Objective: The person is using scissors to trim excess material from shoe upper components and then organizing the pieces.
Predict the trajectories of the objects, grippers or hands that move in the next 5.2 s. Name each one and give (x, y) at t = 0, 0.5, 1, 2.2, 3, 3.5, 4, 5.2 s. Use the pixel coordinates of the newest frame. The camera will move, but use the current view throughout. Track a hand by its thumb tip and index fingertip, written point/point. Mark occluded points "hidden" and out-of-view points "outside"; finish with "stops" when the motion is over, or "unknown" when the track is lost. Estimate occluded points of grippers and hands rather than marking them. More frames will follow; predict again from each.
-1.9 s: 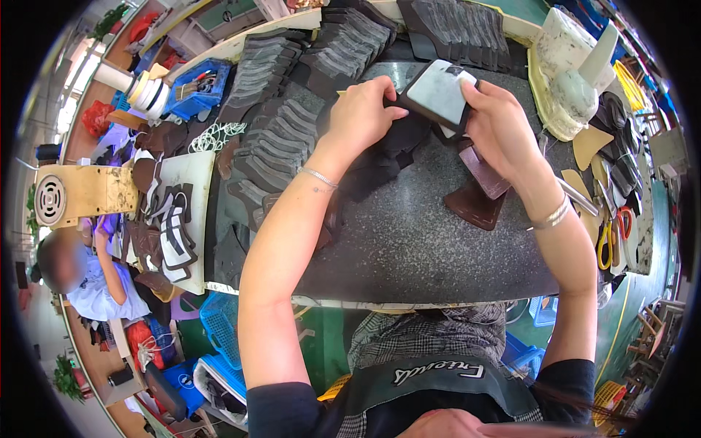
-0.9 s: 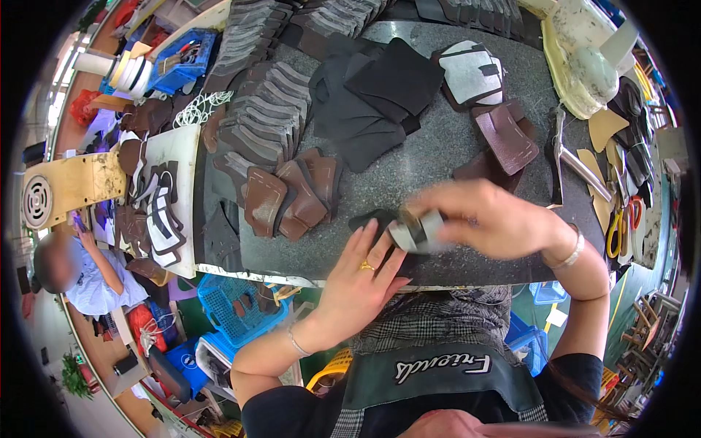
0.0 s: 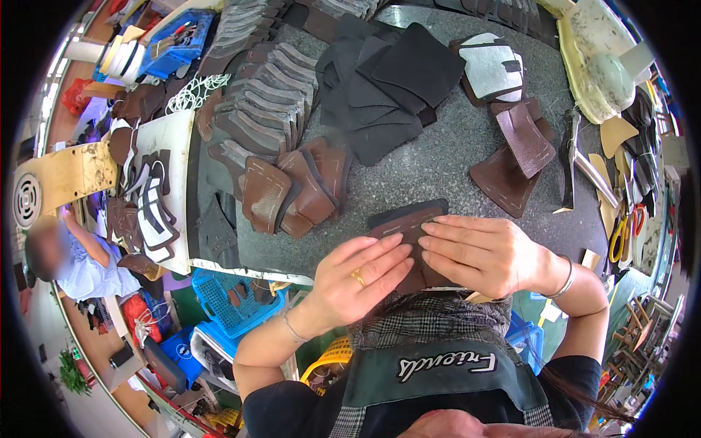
brown leather piece with white backing: (414, 250) (415, 241) (430, 266) (409, 215) (281, 186) stops
black fabric lining piece: (411, 210) (421, 244) (431, 282) hidden hidden hidden hidden hidden
black fabric lining piece: (418, 65) (418, 65) (418, 65) (418, 65) (409, 65) (428, 239) (422, 243) (444, 217)
brown leather piece with white backing: (526, 140) (526, 140) (526, 140) (526, 140) (526, 140) (526, 140) (533, 123) (567, 175)
left hand: (388, 282)/(406, 263) (385, 272)/(405, 249) (422, 296)/(405, 264) (405, 240)/(403, 203) (391, 142)/(406, 98) (400, 259)/(426, 236) (401, 282)/(398, 225) (439, 272)/(462, 215)
right hand: (454, 274)/(436, 252) (454, 273)/(435, 245) (466, 303)/(444, 273) (471, 229)/(463, 217) (424, 87)/(423, 69) (508, 201)/(522, 142) (540, 162)/(543, 156) (557, 212)/(574, 182)

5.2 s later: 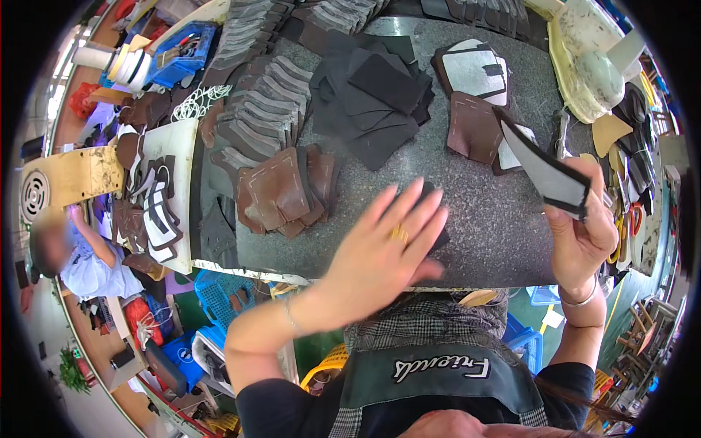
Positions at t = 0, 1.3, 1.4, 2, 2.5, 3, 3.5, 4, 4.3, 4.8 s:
black fabric lining piece: (429, 219) (409, 272) (407, 276) (413, 240) (416, 246) (407, 238) (412, 241) (410, 221) (408, 222) hidden
brown leather piece with white backing: (544, 170) (393, 232) (399, 235) (419, 218) (416, 209) (411, 204) (405, 199) (409, 183) (411, 189) (385, 197)
left hand: (427, 273)/(446, 215) (373, 272)/(391, 255) (368, 274)/(388, 250) (405, 251)/(396, 217) (405, 223)/(399, 224) (410, 234)/(405, 215) (404, 222)/(402, 208) (405, 216)/(400, 214) (393, 215)/(391, 200) (368, 227)/(367, 195)
right hand: (538, 208)/(554, 177) (436, 266)/(419, 246) (434, 261)/(421, 247) (420, 249)/(424, 233) (428, 226)/(439, 225) (426, 213)/(411, 181) (425, 217)/(436, 206) (415, 186)/(442, 171) (429, 194)/(431, 156) (427, 191)/(412, 166)

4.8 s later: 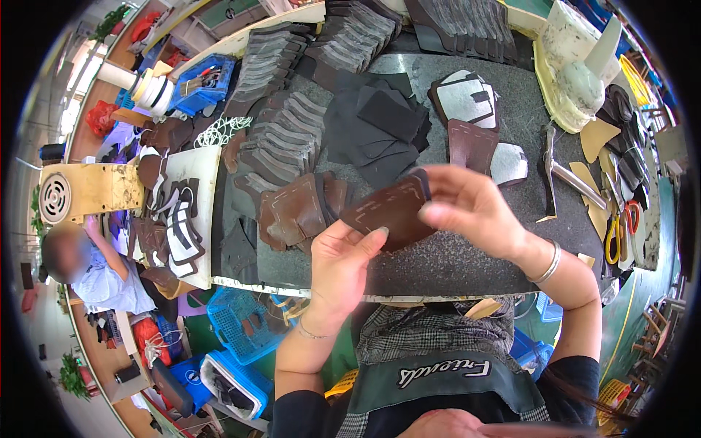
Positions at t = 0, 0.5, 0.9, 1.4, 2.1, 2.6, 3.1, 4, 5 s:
brown leather piece with white backing: (392, 212) (292, 199) stops
black fabric lining piece: (389, 114) (389, 113) (395, 125) (436, 160) (418, 216) (436, 223) (422, 231) (497, 221) (431, 44)
left hand: (378, 239)/(377, 211) (299, 197)/(281, 159) (395, 172)/(380, 130) (430, 188)/(419, 146) (404, 224)/(403, 209) (392, 224)/(392, 207) (443, 294)/(432, 233) (399, 247)/(389, 212) (392, 178)/(386, 155)
right hand: (428, 206)/(415, 186) (399, 130)/(398, 102) (439, 131)/(428, 125) (467, 162)/(452, 159) (454, 220)/(455, 202) (461, 191)/(454, 192) (459, 212)/(460, 204) (525, 219)/(521, 200) (439, 44)/(447, 37)

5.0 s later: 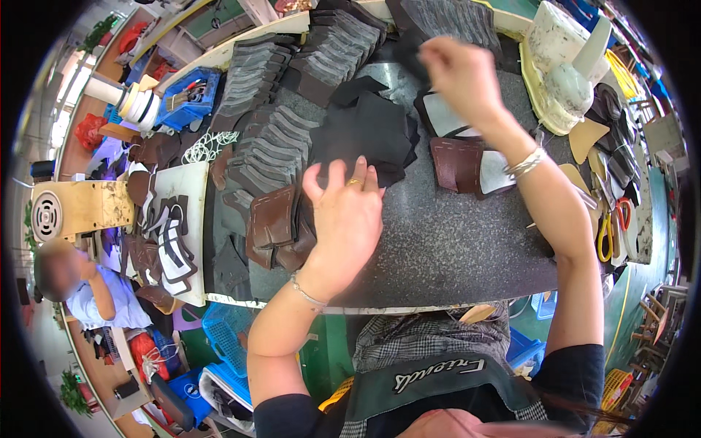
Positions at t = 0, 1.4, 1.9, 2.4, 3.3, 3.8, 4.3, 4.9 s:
brown leather piece with white backing: (456, 164) (407, 271) (408, 263) (417, 265) (400, 250) (386, 234) (397, 263) (276, 204)
black fabric lining piece: (410, 55) (355, 94) stops
black fabric lining piece: (364, 137) (403, 242) (405, 236) (415, 286) (417, 266) (409, 200) hidden hidden
left hand: (376, 193)/(369, 170) (397, 310)/(405, 301) (392, 298)/(402, 283) (418, 323)/(407, 244) (396, 255)/(394, 240) (378, 249)/(375, 221) (392, 276)/(385, 258) (308, 214)/(273, 169)
right hand: (417, 55)/(426, 46) (445, 301)/(430, 286) (441, 290)/(425, 271) (433, 267)/(422, 264) (422, 247)/(415, 236) (437, 237)/(428, 239) (411, 276)/(412, 262) (394, 165)/(391, 140)

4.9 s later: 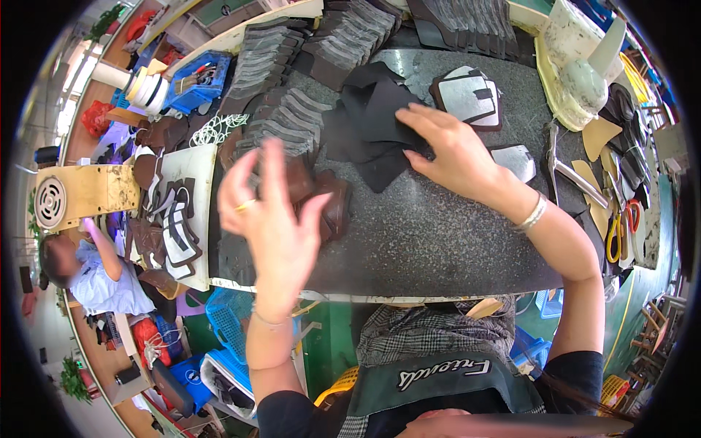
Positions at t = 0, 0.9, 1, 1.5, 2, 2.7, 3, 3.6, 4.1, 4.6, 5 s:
brown leather piece with white backing: (514, 164) (504, 178) (503, 180) (497, 188) (533, 187) (462, 281) (453, 256) (452, 246) (457, 246) (450, 240) (439, 234)
black fabric lining piece: hidden (430, 228) (428, 230) (414, 221) (400, 208) stops
black fabric lining piece: (392, 112) (466, 90) (414, 110) (436, 151) (449, 137) (454, 227) (454, 227) (457, 248) (459, 267) stops
left hand: (318, 197)/(283, 149) (403, 260)/(415, 227) (385, 253)/(409, 226) (410, 267)/(418, 254) (449, 177)/(466, 156) (431, 316)/(450, 298) (429, 296)/(447, 276) (420, 275)/(445, 255) (455, 275)/(453, 243) (446, 259)/(437, 243) (442, 252)/(444, 239)
right hand: (408, 150)/(406, 125) (477, 142)/(479, 116) (453, 180)/(447, 129) (515, 186)/(512, 150) (529, 211)/(539, 183) (494, 308)/(483, 292) (492, 281)/(475, 260) (489, 271)/(473, 248) (458, 283)/(467, 229) (449, 248)/(465, 236) (470, 236)/(463, 247)

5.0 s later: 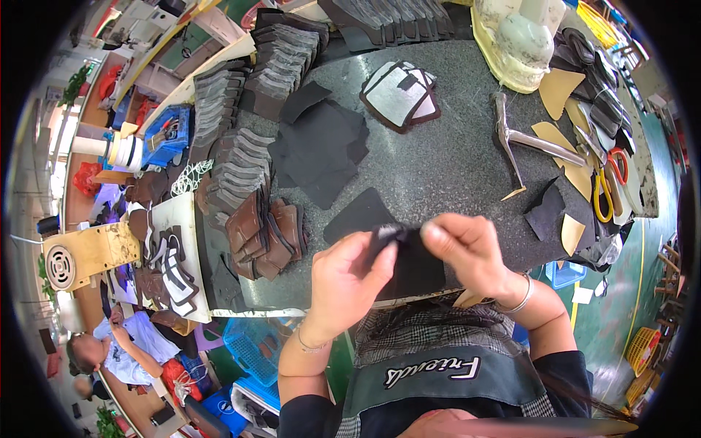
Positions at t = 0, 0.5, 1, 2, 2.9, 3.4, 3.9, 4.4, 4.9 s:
brown leather piece with white backing: (394, 235) (387, 231) (358, 250) (275, 226) stops
black fabric lining piece: (359, 216) (359, 216) (359, 216) (359, 221) (395, 250) (391, 245) (387, 240) stops
brown leather piece with white backing: hidden (398, 95) (398, 95) (398, 95) (405, 117) (412, 254) (406, 290) (408, 286) (379, 290)
left hand: (394, 254)/(394, 241) (363, 239)/(378, 223) (357, 273)/(348, 244) (352, 246)/(354, 240) (384, 267)/(384, 244) (380, 275)/(392, 263) (381, 309)/(391, 294) (379, 307)/(393, 297) (357, 318)/(362, 301)
right hand: (419, 234)/(419, 245) (423, 263)/(401, 255) (373, 261)/(372, 253) (408, 243)/(397, 230) (440, 121)/(428, 99) (449, 263)/(424, 247) (444, 270)/(408, 244) (455, 239)/(422, 212) (446, 262)/(419, 241)

